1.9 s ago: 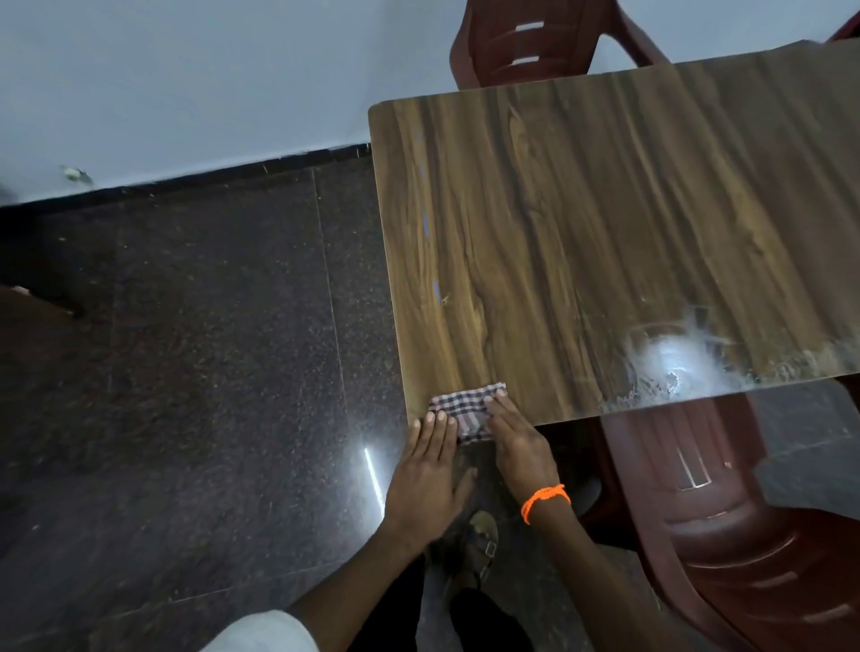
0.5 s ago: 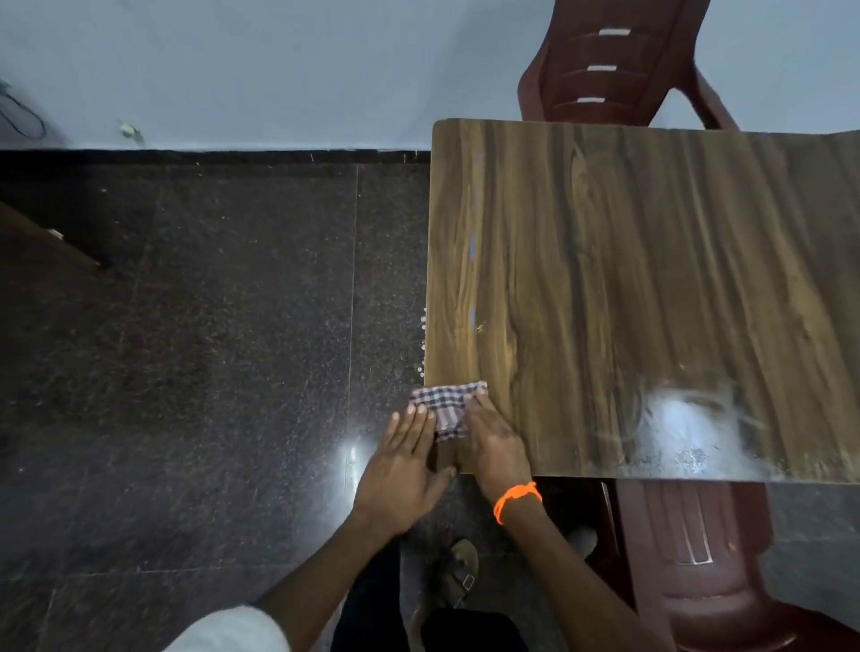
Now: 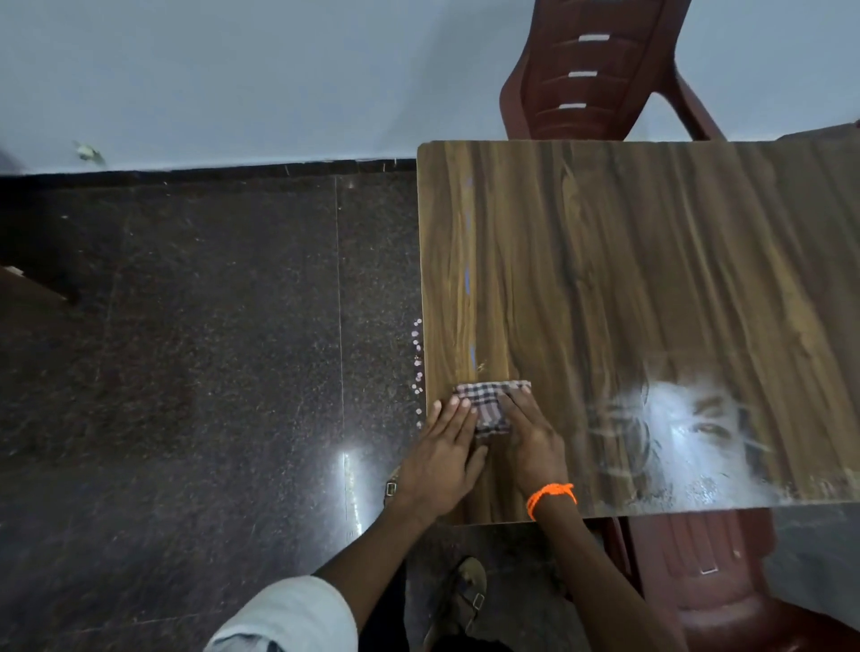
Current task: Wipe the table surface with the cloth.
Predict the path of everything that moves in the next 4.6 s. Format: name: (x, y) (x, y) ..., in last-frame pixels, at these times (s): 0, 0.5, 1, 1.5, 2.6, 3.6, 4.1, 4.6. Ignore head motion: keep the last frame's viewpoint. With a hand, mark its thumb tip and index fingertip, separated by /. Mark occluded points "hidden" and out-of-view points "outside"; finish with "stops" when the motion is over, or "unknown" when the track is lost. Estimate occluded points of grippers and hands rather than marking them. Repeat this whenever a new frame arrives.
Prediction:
folded checkered cloth: (490, 406) (485, 424) (454, 363) (491, 341) (455, 313) (465, 297) (449, 246) (487, 226)
left hand: (483, 445)/(470, 408) (489, 472)/(470, 420) (452, 411)/(436, 375) (484, 380)/(472, 345) (449, 361)/(431, 328) (450, 336)/(442, 311) (435, 283)/(429, 259) (470, 251)/(467, 229)
right hand: (516, 433)/(502, 396) (510, 458)/(498, 428) (470, 387)/(464, 365) (510, 370)/(503, 345) (463, 337)/(464, 313) (480, 323)/(475, 303) (458, 261)/(458, 249) (504, 247)/(500, 227)

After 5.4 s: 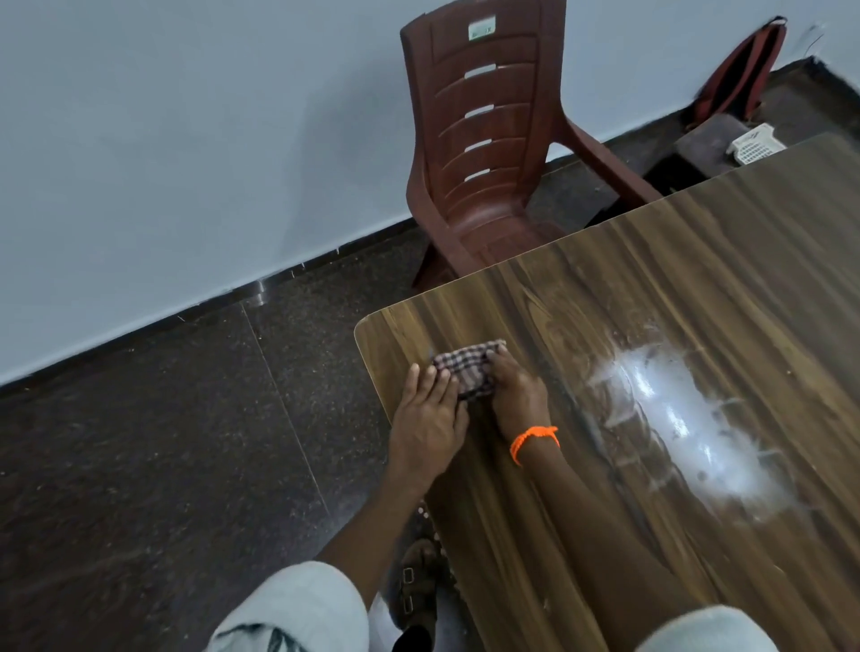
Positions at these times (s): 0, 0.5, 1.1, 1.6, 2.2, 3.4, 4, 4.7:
folded checkered cloth: (470, 370) (457, 405) (421, 379) (466, 302) (387, 334) outside outside outside
left hand: (461, 401)/(447, 379) (463, 447)/(440, 410) (434, 423)/(408, 391) (462, 325)/(448, 299) (394, 367)/(368, 342) outside outside outside
right hand: (498, 385)/(488, 360) (487, 428)/(472, 408) (446, 401)/(435, 378) (488, 316)/(482, 302) (413, 345)/(404, 330) outside/(552, 633) outside outside

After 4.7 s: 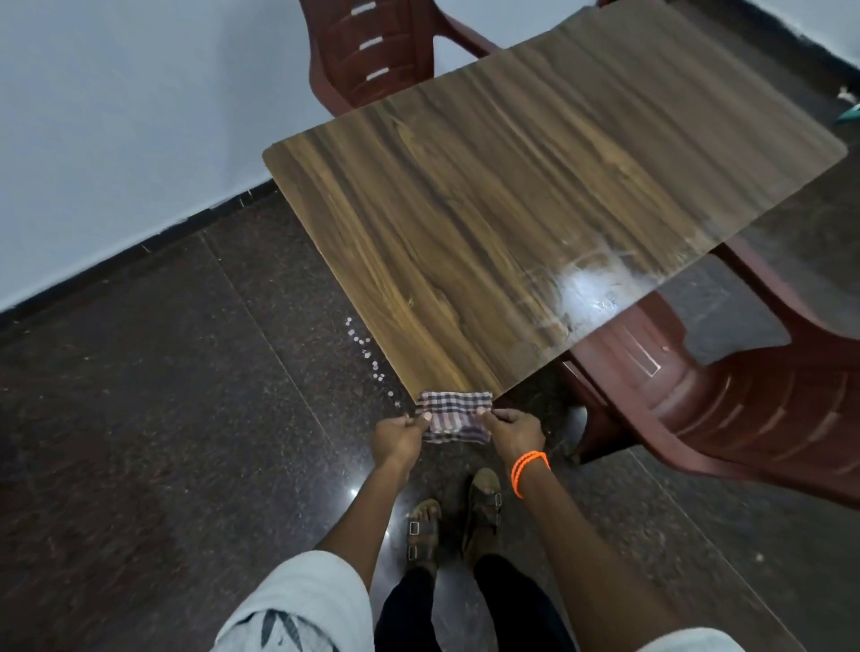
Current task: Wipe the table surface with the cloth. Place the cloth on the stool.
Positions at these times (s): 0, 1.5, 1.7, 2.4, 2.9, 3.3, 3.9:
folded checkered cloth: (454, 417) outside outside outside outside outside outside
left hand: (428, 416)/(428, 434) outside outside outside outside outside outside
right hand: (480, 408)/(488, 415) outside outside outside outside outside outside

